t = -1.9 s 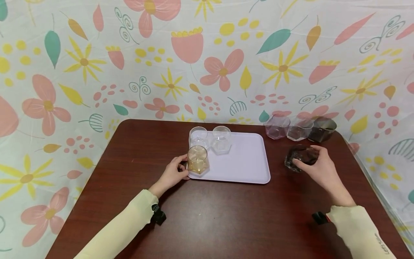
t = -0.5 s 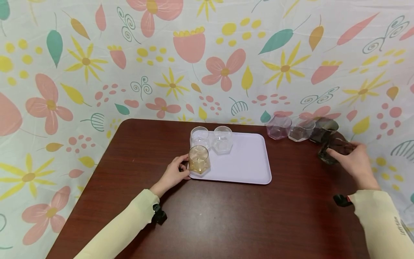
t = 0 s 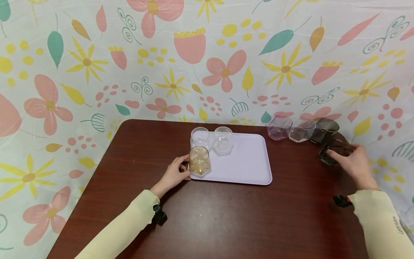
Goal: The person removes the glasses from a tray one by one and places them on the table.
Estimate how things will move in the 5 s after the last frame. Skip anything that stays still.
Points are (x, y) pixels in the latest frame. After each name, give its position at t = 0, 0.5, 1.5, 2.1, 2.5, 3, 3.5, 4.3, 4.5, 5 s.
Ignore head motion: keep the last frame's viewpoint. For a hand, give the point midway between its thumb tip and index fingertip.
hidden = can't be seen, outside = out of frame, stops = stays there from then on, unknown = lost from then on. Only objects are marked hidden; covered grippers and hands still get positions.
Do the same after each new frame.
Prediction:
right hand: (348, 148) (347, 147) (349, 145) (355, 147) (346, 151) (329, 152) (309, 150) (271, 139) (262, 137) (242, 135)

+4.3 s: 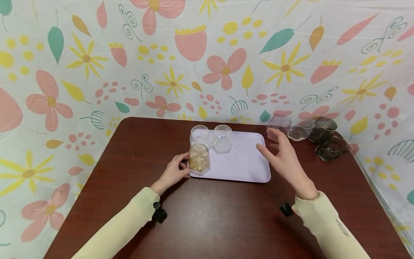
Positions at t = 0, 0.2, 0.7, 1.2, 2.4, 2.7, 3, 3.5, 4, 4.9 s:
iridescent clear glass: (223, 139) (223, 139) (223, 139) (223, 139) (232, 141) (242, 142) (253, 144) (268, 144) (285, 145) (305, 146)
right hand: (270, 137) (261, 135) (241, 133) (232, 132) (240, 136) (250, 136) (261, 137) (277, 138) (295, 141) (317, 141)

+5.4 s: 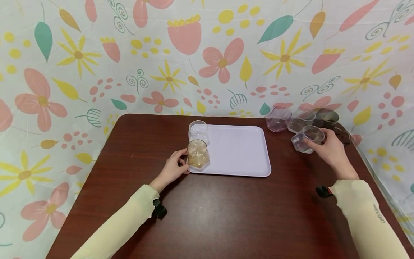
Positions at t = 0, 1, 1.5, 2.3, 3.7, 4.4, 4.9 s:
right hand: (321, 134) (327, 133) (318, 135) (273, 144) (210, 151) (205, 150) (211, 152)

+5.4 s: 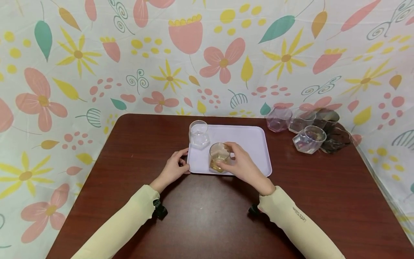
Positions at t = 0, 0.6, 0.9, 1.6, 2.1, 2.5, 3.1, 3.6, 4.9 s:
amber glass: (219, 158) (242, 155) (254, 151) (277, 143) (282, 140) stops
right hand: (227, 154) (251, 151) (265, 147) (289, 138) (293, 136) (293, 135) (294, 132) (295, 132) (230, 130)

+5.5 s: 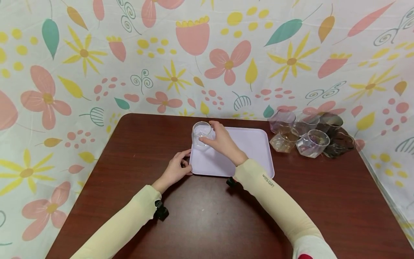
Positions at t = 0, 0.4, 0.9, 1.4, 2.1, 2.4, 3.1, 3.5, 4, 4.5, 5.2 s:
clear gold-rimmed glass: (202, 135) (202, 136) (205, 138) (216, 145) (238, 154) (252, 157) (286, 166) (309, 171) (340, 171) (351, 171) (352, 169)
right hand: (212, 130) (208, 129) (212, 132) (223, 138) (247, 147) (262, 151) (299, 163) (322, 167) (353, 169) (366, 169) (367, 167)

